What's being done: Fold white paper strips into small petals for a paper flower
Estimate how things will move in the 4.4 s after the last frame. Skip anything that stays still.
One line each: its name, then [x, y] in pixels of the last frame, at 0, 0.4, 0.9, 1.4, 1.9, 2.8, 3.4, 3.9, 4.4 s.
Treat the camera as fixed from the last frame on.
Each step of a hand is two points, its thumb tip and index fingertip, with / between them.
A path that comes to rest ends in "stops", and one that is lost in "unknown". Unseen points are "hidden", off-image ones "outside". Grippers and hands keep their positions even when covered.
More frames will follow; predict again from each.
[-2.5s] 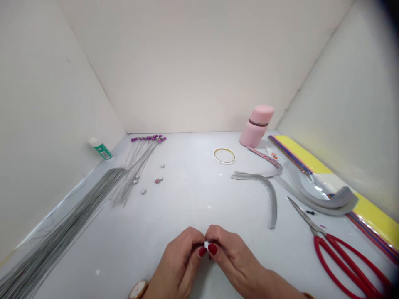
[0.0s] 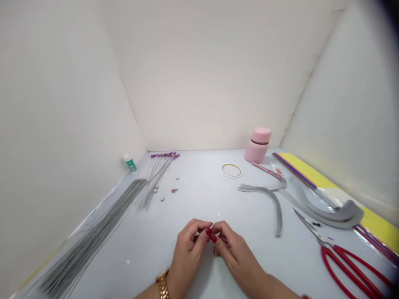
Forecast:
small folded silver paper petal: [211, 228] [175, 196] stops
small bundle of silver paper strips: [271, 193] [271, 193] [272, 192] [236, 220] [219, 244] [278, 194] [267, 194] stops
single silver-white paper strip: hidden hidden hidden hidden [207, 225] [187, 217] [204, 226] [222, 244] [213, 233]
left hand: [207, 228]/[212, 227] [204, 234]/[213, 219] [208, 238]/[214, 244] [214, 239]/[219, 245] [213, 231]/[209, 243] [190, 215]/[192, 210] [186, 210]/[191, 211] [213, 244]/[224, 239] [201, 235]/[209, 231]
right hand: [215, 235]/[212, 239] [214, 235]/[215, 248] [273, 197]/[276, 196] [235, 219]/[237, 226] [213, 242]/[218, 246] [281, 198]/[280, 197] [221, 238]/[221, 253] [225, 241]/[225, 257] [224, 235]/[217, 222]

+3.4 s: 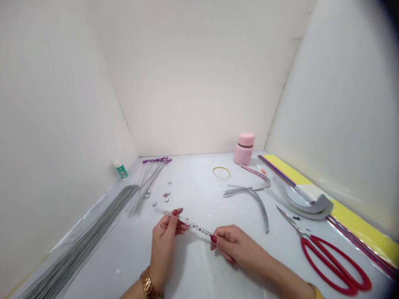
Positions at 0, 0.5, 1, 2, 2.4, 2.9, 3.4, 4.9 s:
single silver-white paper strip: [195, 227] [212, 242] [203, 234] [211, 227] [211, 239] [208, 236] [201, 238] [209, 238]
left hand: [177, 212]/[182, 213] [203, 243]/[213, 238] [192, 237]/[200, 232] [200, 235]/[205, 234] [211, 245]/[214, 248] [209, 238]/[209, 246] [197, 224]/[197, 233] [208, 239]/[210, 249]
right hand: [211, 237]/[211, 252] [214, 239]/[215, 255] [213, 234]/[207, 222] [212, 224]/[215, 233] [210, 225]/[216, 236] [209, 230]/[211, 234] [207, 237]/[202, 237] [205, 239]/[204, 233]

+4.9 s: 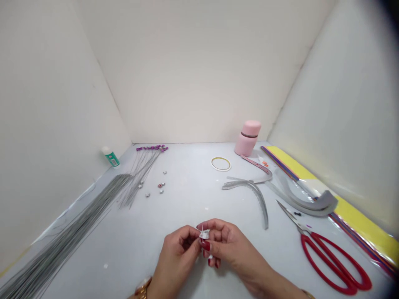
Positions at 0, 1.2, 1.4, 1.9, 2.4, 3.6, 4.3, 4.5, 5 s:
single silver-white paper strip: [205, 237] [208, 247] [209, 245] [208, 238] [210, 229] [210, 230] [209, 231] [209, 231] [213, 219]
left hand: [204, 237]/[206, 249] [206, 242]/[207, 253] [204, 241]/[206, 255] [203, 239]/[206, 257] [200, 241]/[206, 247] [204, 241]/[212, 246] [200, 239]/[206, 244] [200, 243]/[207, 246] [204, 240]/[205, 251]
right hand: [201, 240]/[200, 231] [206, 228]/[212, 243] [209, 220]/[214, 237] [205, 228]/[211, 242] [206, 228]/[211, 243] [206, 228]/[213, 241] [207, 227]/[213, 240] [205, 229]/[211, 243] [208, 223]/[211, 237]

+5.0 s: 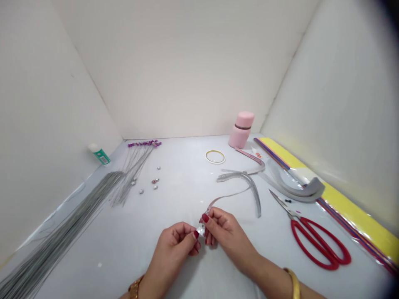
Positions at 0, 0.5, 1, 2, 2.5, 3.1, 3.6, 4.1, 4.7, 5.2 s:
single silver-white paper strip: [208, 211] [208, 213] [210, 212] [209, 209] [205, 223] [204, 215] [206, 216] [205, 214] stops
left hand: [199, 232]/[200, 243] [201, 237]/[207, 244] [201, 236]/[205, 238] [201, 234]/[207, 233] [199, 236]/[208, 241] [198, 236]/[207, 247] [202, 231]/[204, 246] [196, 239]/[201, 246] [202, 231]/[199, 242] [201, 228]/[204, 243]
right hand: [202, 216]/[205, 228] [202, 219]/[208, 232] [201, 216]/[206, 230] [202, 216]/[205, 226] [202, 218]/[206, 227] [201, 217]/[206, 233] [202, 220]/[208, 235] [201, 218]/[208, 237] [203, 218]/[209, 236] [203, 214]/[206, 232]

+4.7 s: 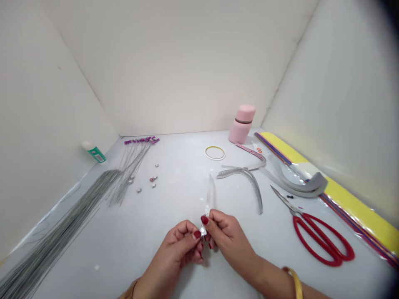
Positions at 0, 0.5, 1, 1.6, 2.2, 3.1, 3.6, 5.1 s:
single silver-white paper strip: [206, 213] [205, 211] [206, 210] [198, 214] [194, 217] stops
left hand: [202, 231]/[200, 242] [201, 228]/[204, 243] [197, 233]/[200, 247] [197, 225]/[200, 240] [197, 223]/[198, 238] [195, 222]/[196, 239] [202, 233]/[204, 251] [196, 225]/[196, 232]
right hand: [203, 218]/[210, 236] [203, 214]/[207, 231] [202, 214]/[206, 232] [200, 221]/[203, 232] [199, 224]/[201, 237] [200, 227]/[199, 236] [199, 221]/[201, 233] [194, 233]/[198, 244]

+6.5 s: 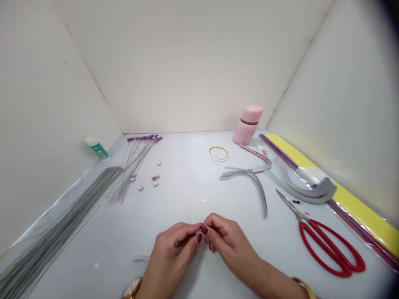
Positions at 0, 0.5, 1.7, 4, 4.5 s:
single silver-white paper strip: [199, 233] [199, 243] [198, 230] [208, 217] [205, 213]
left hand: [200, 235]/[206, 232] [203, 230]/[202, 239] [198, 232]/[201, 228] [233, 257]/[242, 261] [200, 223]/[206, 220]
right hand: [203, 227]/[205, 240] [203, 226]/[204, 240] [200, 228]/[203, 238] [218, 207]/[218, 218] [211, 220]/[205, 222]

